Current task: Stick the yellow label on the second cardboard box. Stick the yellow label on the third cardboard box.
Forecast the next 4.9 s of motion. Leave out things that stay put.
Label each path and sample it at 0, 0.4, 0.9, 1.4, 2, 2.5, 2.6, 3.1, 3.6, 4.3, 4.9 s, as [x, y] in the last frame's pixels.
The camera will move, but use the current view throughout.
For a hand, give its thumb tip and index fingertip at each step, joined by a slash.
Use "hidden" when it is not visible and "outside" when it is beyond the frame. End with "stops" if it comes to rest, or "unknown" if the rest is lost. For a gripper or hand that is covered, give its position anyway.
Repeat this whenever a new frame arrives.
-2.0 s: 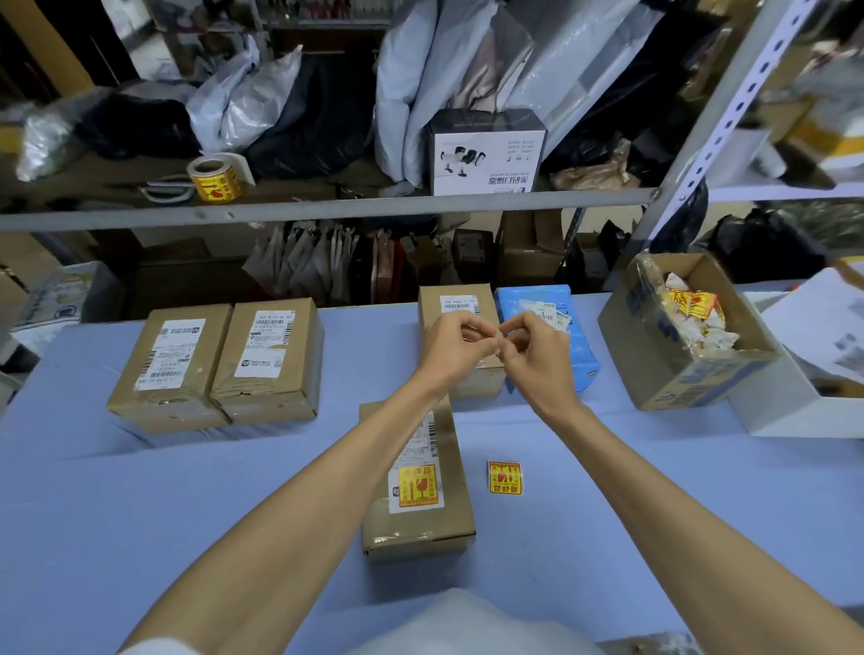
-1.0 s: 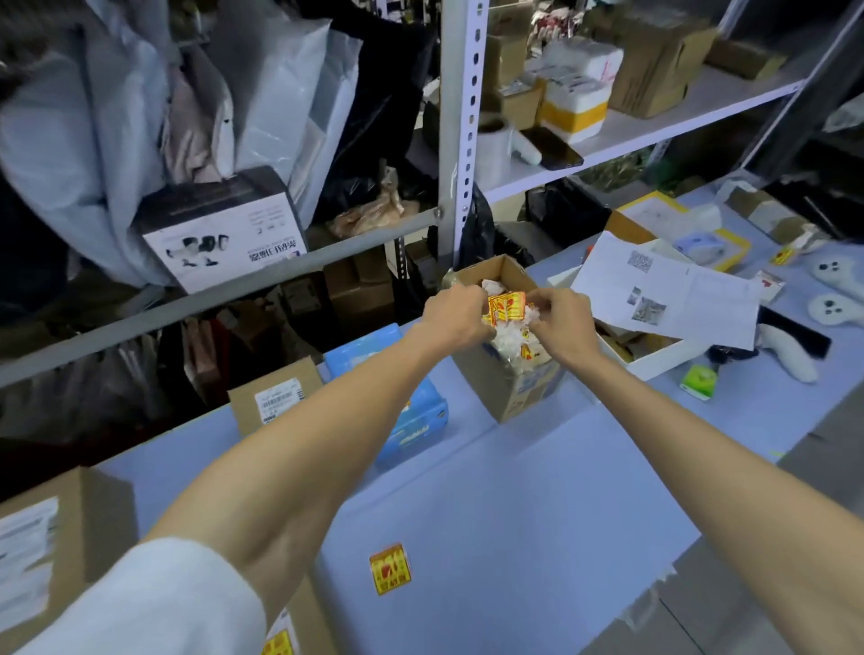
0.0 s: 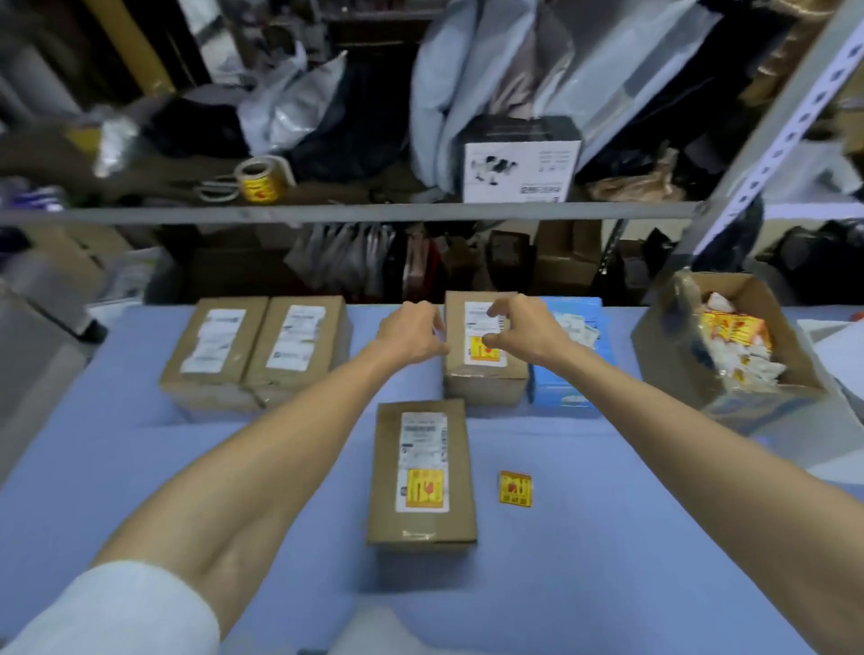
cardboard box with shipping label and yellow sticker: [423, 473] [423, 473] [422, 472] [398, 465] [383, 351] [395, 337] [395, 339] stops
cardboard box with torn shipping label: [297, 348] [297, 348] [297, 348] [297, 348] [297, 348] [297, 348] [297, 348] [297, 348] [305, 351] [304, 362] [308, 448]
left hand: [447, 349]/[439, 329] [391, 414]/[380, 394] [404, 485]/[376, 441] [380, 480]/[351, 434] [362, 367]/[343, 328] [373, 348]/[362, 315] [373, 350]/[361, 313] [364, 349]/[354, 317] [283, 359]/[263, 324] [291, 380]/[267, 341] [296, 482]/[273, 437]
right hand: [485, 338]/[492, 311] [439, 399]/[442, 377] [440, 469]/[457, 440] [401, 482]/[429, 437] [385, 357]/[403, 334] [398, 337]/[416, 316] [401, 339]/[414, 319] [396, 343]/[412, 326] [308, 353]/[321, 331] [294, 374]/[317, 338] [310, 473]/[324, 418]

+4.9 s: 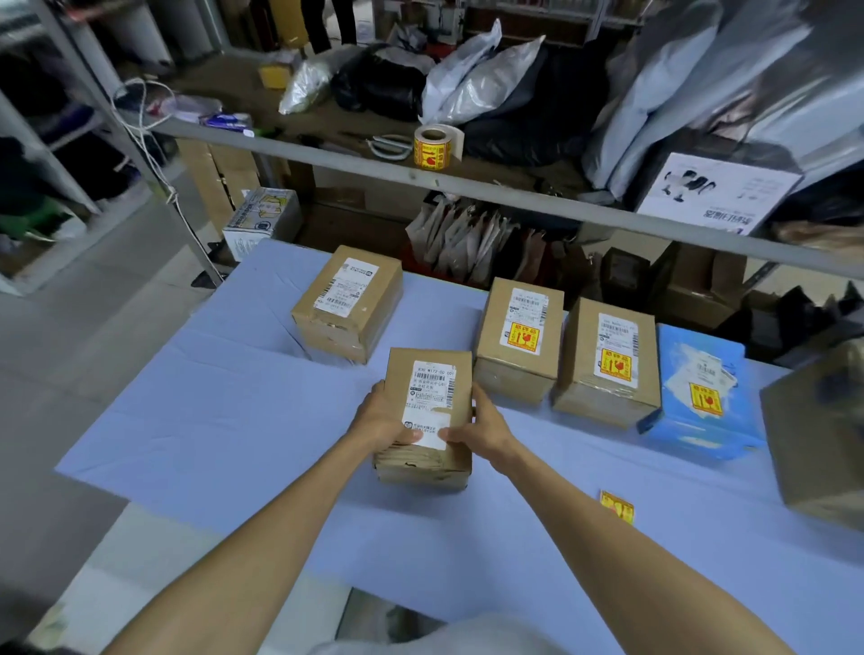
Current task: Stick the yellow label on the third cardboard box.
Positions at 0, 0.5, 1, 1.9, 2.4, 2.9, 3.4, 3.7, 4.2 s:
cardboard box with torn shipping label: [427, 412] [512, 453] [536, 465] [538, 464] [539, 466] [540, 466] [540, 474] stops
yellow fragile label: [617, 506] [617, 506] [617, 506] [617, 506] [618, 514] [629, 517] [623, 455] [599, 424] [581, 436]
left hand: [424, 441]/[401, 392] [515, 492]/[487, 417] [534, 490]/[504, 409] [535, 484]/[495, 414] [531, 483]/[498, 420] [531, 483]/[498, 416] [558, 434]/[563, 406] [594, 433]/[582, 411] [570, 433]/[567, 420]
right hand: [440, 436]/[456, 388] [529, 487]/[555, 424] [557, 494]/[589, 433] [555, 479]/[586, 437] [622, 511]/[644, 501] [626, 520]/[651, 501] [635, 466]/[640, 446] [598, 424]/[598, 416] [574, 428]/[577, 421]

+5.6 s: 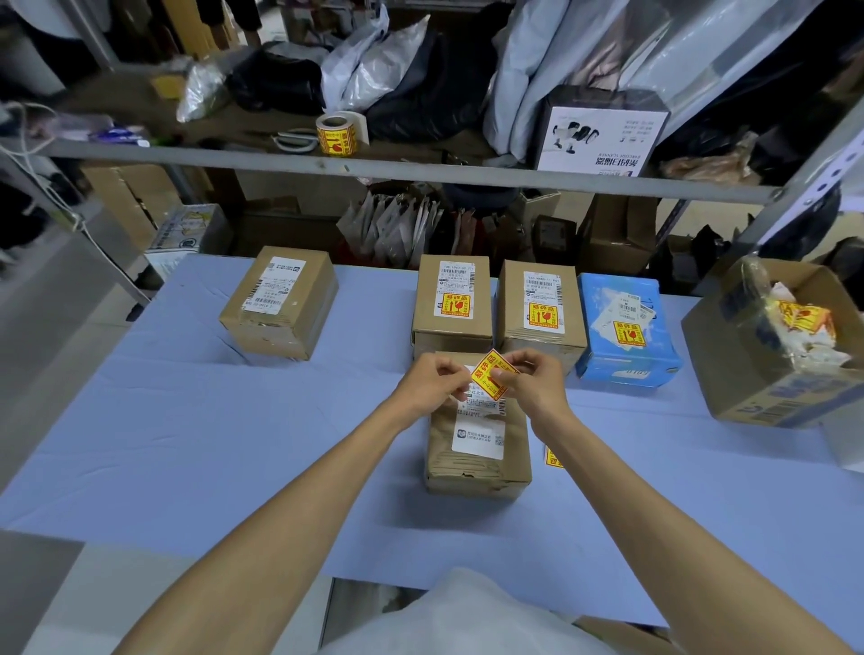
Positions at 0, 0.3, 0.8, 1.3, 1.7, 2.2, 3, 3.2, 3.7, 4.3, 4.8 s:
yellow fragile label: [494, 374] [496, 373] [489, 377] [490, 376] [490, 369] [495, 359] [506, 347] [504, 347] [505, 341] [517, 345] [509, 344]
left hand: [470, 370]/[473, 379] [473, 369]/[476, 376] [484, 364]/[487, 371] [491, 362]/[493, 366] [492, 355]/[491, 360] [487, 346]/[485, 350] [474, 359]/[477, 346] [468, 337]/[475, 358] [464, 340]/[483, 345] [511, 356]/[510, 356] [500, 344]/[496, 350]
right hand: [494, 368]/[498, 361] [497, 368]/[500, 361] [489, 363]/[489, 361] [500, 360]/[491, 362] [499, 358]/[491, 360] [507, 350]/[498, 353] [529, 341]/[522, 345] [527, 342]/[520, 346] [526, 341]/[520, 344] [535, 348]/[522, 351] [523, 352]/[520, 351]

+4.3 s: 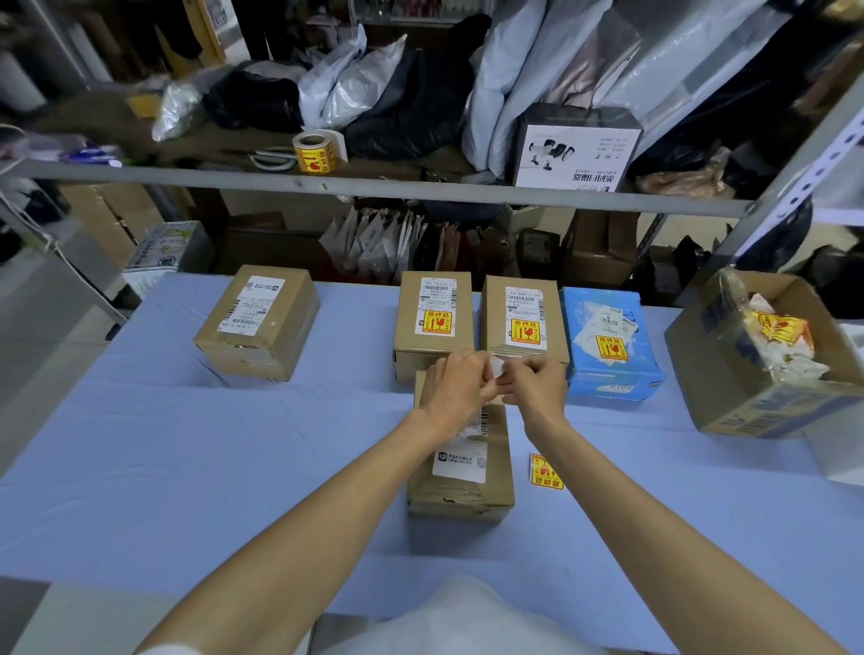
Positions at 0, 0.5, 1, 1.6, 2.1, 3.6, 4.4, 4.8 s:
yellow fragile label: [495, 367] [486, 365] [475, 386] [467, 444] [466, 450] stops
white label backing paper: hidden hidden hidden hidden hidden hidden [433, 390] [452, 375]
left hand: [491, 376]/[490, 376] [479, 364]/[476, 370] [471, 390]/[457, 389] [450, 444]/[449, 450] [447, 449]/[444, 453] [462, 475]/[450, 442] [441, 383]/[432, 375] [447, 372]/[459, 364]
right hand: [515, 368]/[502, 371] [503, 372]/[500, 371] [491, 387]/[491, 384] [481, 449]/[486, 446] [474, 457]/[499, 443] [461, 468]/[463, 436] [439, 403]/[436, 385] [459, 379]/[457, 372]

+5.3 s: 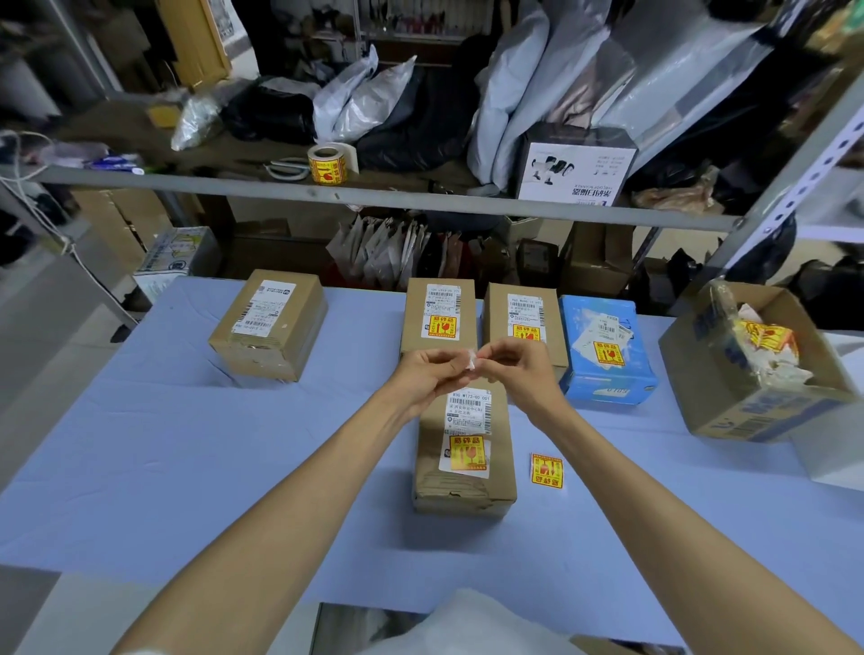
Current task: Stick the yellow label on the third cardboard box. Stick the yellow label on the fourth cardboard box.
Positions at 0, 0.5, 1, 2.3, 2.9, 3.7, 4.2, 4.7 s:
cardboard box with torn shipping label: [464, 443] [464, 443] [464, 443] [464, 443] [464, 443] [464, 439] [438, 442] [347, 395]
yellow fragile label: [467, 452] [467, 452] [467, 452] [467, 452] [467, 452] [467, 451] [441, 453] [344, 405]
left hand: [470, 359]/[475, 355] [486, 353]/[486, 353] [575, 352]/[581, 345] [781, 329]/[785, 315] [610, 313]/[607, 298] [451, 439]/[431, 400] [427, 447]/[395, 403] [325, 401]/[305, 376]
right hand: [473, 364]/[476, 362] [484, 359]/[484, 353] [584, 335]/[590, 337] [806, 329]/[816, 323] [629, 318]/[637, 298] [489, 429]/[500, 407] [456, 448]/[466, 411] [358, 400]/[377, 367]

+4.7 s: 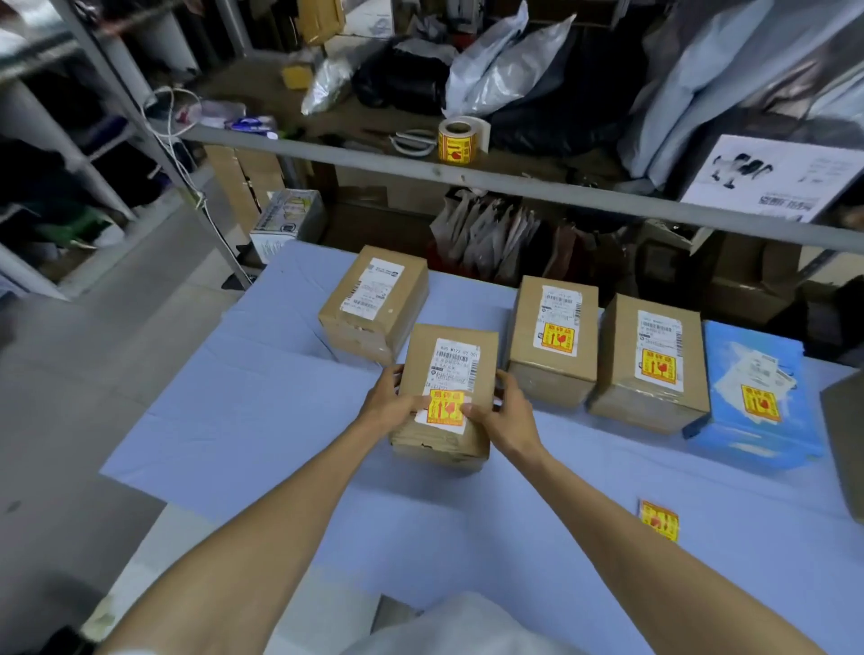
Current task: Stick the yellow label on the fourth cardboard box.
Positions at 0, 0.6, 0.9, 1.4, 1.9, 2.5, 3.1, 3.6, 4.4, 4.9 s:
cardboard box with torn shipping label: [447, 394] [464, 316] stops
taped cardboard box with shipping label: [374, 303] [374, 303] [374, 303] [374, 303] [376, 300] [351, 342] [405, 435] [542, 463] [576, 471] [574, 468]
yellow fragile label: [447, 408] [461, 322] stops
left hand: [429, 401]/[408, 368] [451, 333]/[443, 301] [452, 334]/[439, 300] [393, 299]/[389, 274] [366, 307]/[354, 274] [332, 358]/[314, 315] [386, 464]/[365, 398] [523, 491]/[506, 417] [560, 478]/[538, 414] [565, 456]/[540, 413]
right hand: [465, 408]/[486, 374] [464, 329]/[510, 297] [466, 330]/[502, 299] [451, 317]/[455, 287] [370, 317]/[414, 286] [350, 363]/[384, 310] [412, 463]/[446, 408] [555, 502]/[585, 452] [601, 505]/[639, 449] [599, 503]/[641, 446]

